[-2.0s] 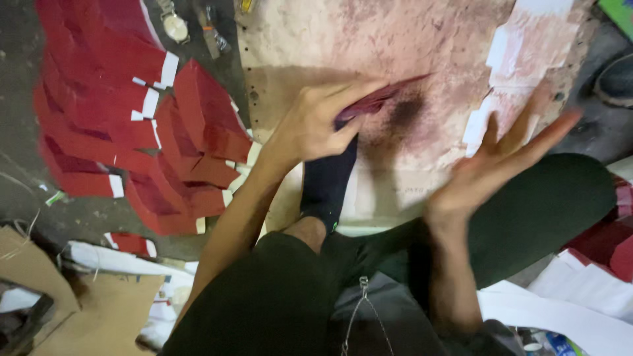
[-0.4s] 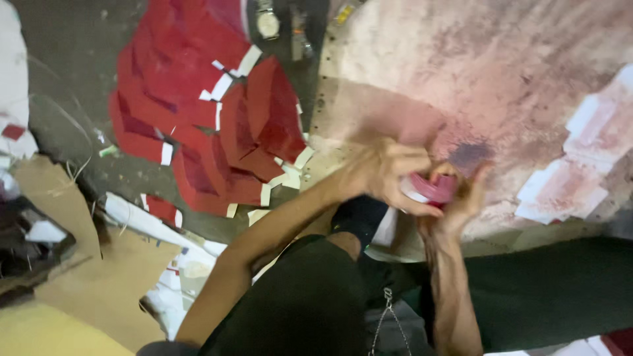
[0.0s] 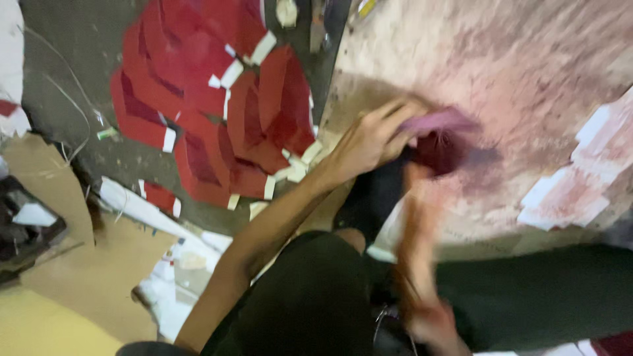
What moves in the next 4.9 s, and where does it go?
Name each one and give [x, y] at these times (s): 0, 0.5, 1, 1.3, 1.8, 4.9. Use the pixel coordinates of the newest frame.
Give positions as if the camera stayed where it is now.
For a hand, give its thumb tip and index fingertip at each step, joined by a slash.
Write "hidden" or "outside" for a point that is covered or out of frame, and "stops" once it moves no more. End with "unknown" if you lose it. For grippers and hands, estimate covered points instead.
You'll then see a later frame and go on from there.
stack of folded red printed cartons: [439, 138] [422, 123] [435, 123] [428, 122] [426, 126] outside
left hand: [416, 133]/[425, 111] [420, 156]/[424, 107] [415, 119]/[421, 110] [419, 101]/[416, 100] [425, 135]/[416, 93] outside
right hand: [432, 185]/[451, 146] [429, 161]/[485, 124] [421, 151]/[487, 116] [415, 154]/[444, 126] [460, 142]/[482, 122] outside

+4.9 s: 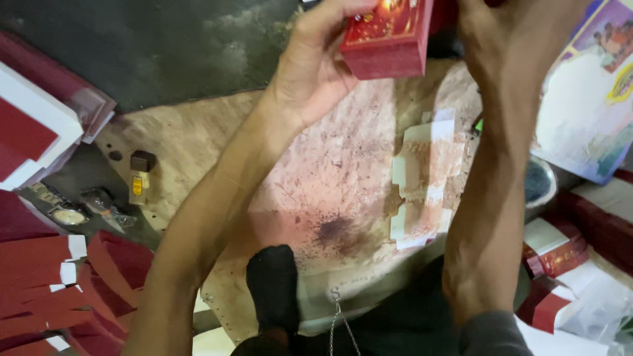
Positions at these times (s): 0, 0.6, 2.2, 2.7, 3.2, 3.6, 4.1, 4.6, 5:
stack of folded red printed cartons: [388, 38] [404, 46] hidden hidden hidden hidden hidden hidden hidden
long white paper strip: hidden hidden hidden hidden [513, 331] [494, 331] outside [312, 217] [299, 221]
colorful school notebook: [589, 104] [556, 84] [606, 136] [550, 234] stops
left hand: [359, 12]/[383, 1] [377, 27]/[397, 23] unknown
right hand: [485, 1]/outside [491, 62]/[508, 56] [530, 106]/[577, 81] [470, 256]/[503, 248] [496, 322]/[493, 328] [479, 321]/[479, 328] outside [339, 290]/[350, 269] [560, 336]/[577, 330]

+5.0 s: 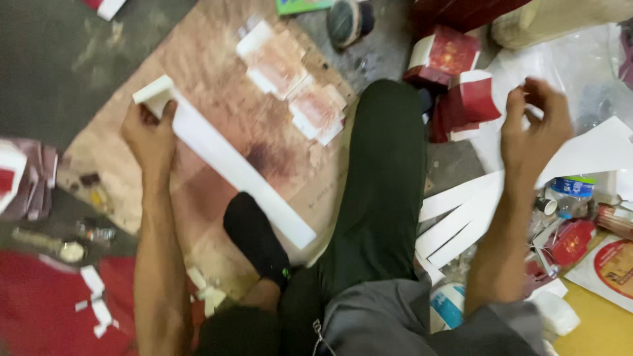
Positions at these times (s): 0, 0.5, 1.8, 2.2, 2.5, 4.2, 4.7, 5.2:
stack of red cartons with white flaps: [467, 104] [466, 108] [227, 171] [230, 157] [228, 160] [180, 97] [161, 84] [169, 95]
long white paper strip: [228, 163] [161, 103] [176, 131] stops
colorful school notebook: [305, 6] [305, 6] [305, 6] [305, 6] [305, 6] [305, 6] outside outside
left hand: [171, 102]/[157, 97] [127, 77]/[68, 64] [214, 168]/[190, 146] [210, 160]/[192, 141] [211, 157]/[197, 140] [173, 112]/[148, 88] [162, 99]/[130, 68] [170, 105]/[141, 82]
right hand: [492, 101]/[504, 85] [467, 106]/[466, 97] [240, 204]/[246, 120] [258, 197]/[235, 149] [254, 189]/[252, 132] unknown

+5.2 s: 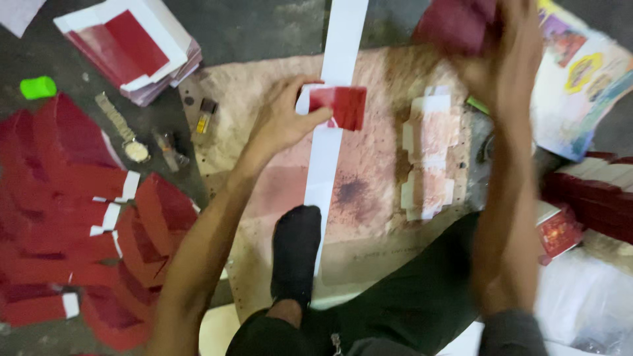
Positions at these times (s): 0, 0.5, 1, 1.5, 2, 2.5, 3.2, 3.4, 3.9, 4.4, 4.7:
stack of folded red printed cartons: [457, 26] [371, 166] [359, 118] [369, 122] [330, 180] [329, 175] [334, 183] [332, 185] [328, 174] [327, 184] [321, 179]
stack of red cartons with white flaps: [334, 108] [336, 102] [316, 112] [318, 116] [342, 131] [340, 109] [352, 129] [344, 130] [339, 127] stops
left hand: [327, 114]/[317, 82] [327, 108]/[315, 79] [320, 125]/[314, 92] [316, 132]/[316, 98] [305, 170]/[316, 118] [320, 167]/[312, 95] [330, 168]/[318, 95] [328, 164]/[308, 98] [316, 148]/[302, 97] [315, 145]/[300, 108] [299, 130]/[297, 102]
right hand: [437, 66]/[479, 22] [369, 185]/[395, 152] [368, 131]/[377, 114] [371, 125]/[387, 105] [333, 205]/[362, 173] [326, 210]/[349, 169] [328, 216]/[340, 196] [337, 228]/[340, 216] [315, 216]/[317, 173] [333, 199]/[377, 159] [328, 197]/[370, 157]

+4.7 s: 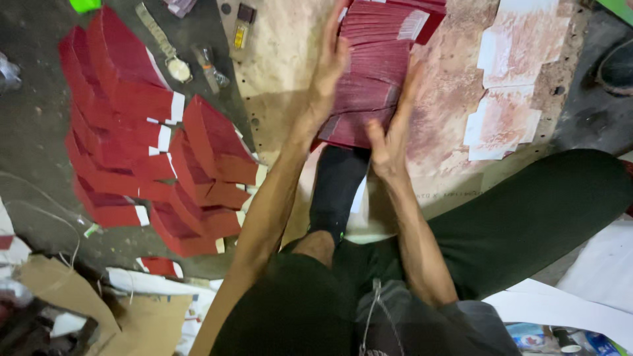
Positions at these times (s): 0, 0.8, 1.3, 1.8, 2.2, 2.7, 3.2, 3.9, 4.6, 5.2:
stack of folded red printed cartons: [361, 109] [363, 116] [356, 110] [359, 115] [362, 121] [370, 122] [367, 129] [362, 126] [355, 124] [353, 117]
stack of red cartons with white flaps: [386, 35] [383, 48] [377, 37] [386, 37] [386, 37] [386, 37] [387, 31] [387, 50] [379, 40] [383, 50]
left hand: [336, 44]/[335, 6] [346, 57]/[336, 13] [324, 38]/[323, 6] [354, 145]/[315, 101] [355, 139]/[317, 94] [342, 113]/[321, 69] [341, 5]/outside [367, 29]/[377, 8] [365, 33]/[367, 6] [354, 39]/[359, 17]
right hand: [367, 130]/[426, 79] [375, 154]/[383, 115] [359, 148]/[392, 111] [354, 154]/[396, 117] [355, 156]/[421, 114] [391, 136]/[438, 85] outside [469, 13]/outside [339, 92]/[389, 24] [329, 128]/[391, 70]

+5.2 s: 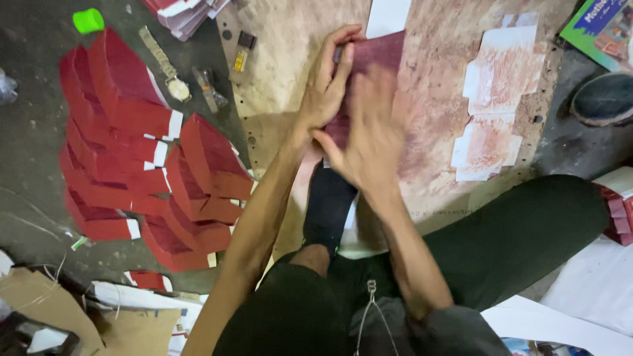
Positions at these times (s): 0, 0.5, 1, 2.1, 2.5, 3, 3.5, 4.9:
stack of folded red printed cartons: [348, 124] [354, 138] [358, 124] [358, 140] [356, 135] [359, 132] [356, 151] [354, 151]
stack of red cartons with white flaps: [376, 61] [375, 72] [375, 60] [377, 82] [371, 77] [376, 76] [370, 108] [359, 114]
left hand: [350, 52]/[354, 32] [354, 52]/[352, 32] [322, 92]/[322, 49] [352, 60]/[363, 47] [344, 62]/[350, 46] [350, 61]/[358, 53] [350, 76]/[357, 69] [341, 178]/[330, 91]
right hand: [326, 134]/[384, 80] [355, 175]/[364, 120] [353, 160]/[408, 112] [382, 103]/[410, 40] [361, 127]/[421, 60] [385, 132]/[426, 71] [412, 113]/[408, 64] [357, 189]/[384, 104]

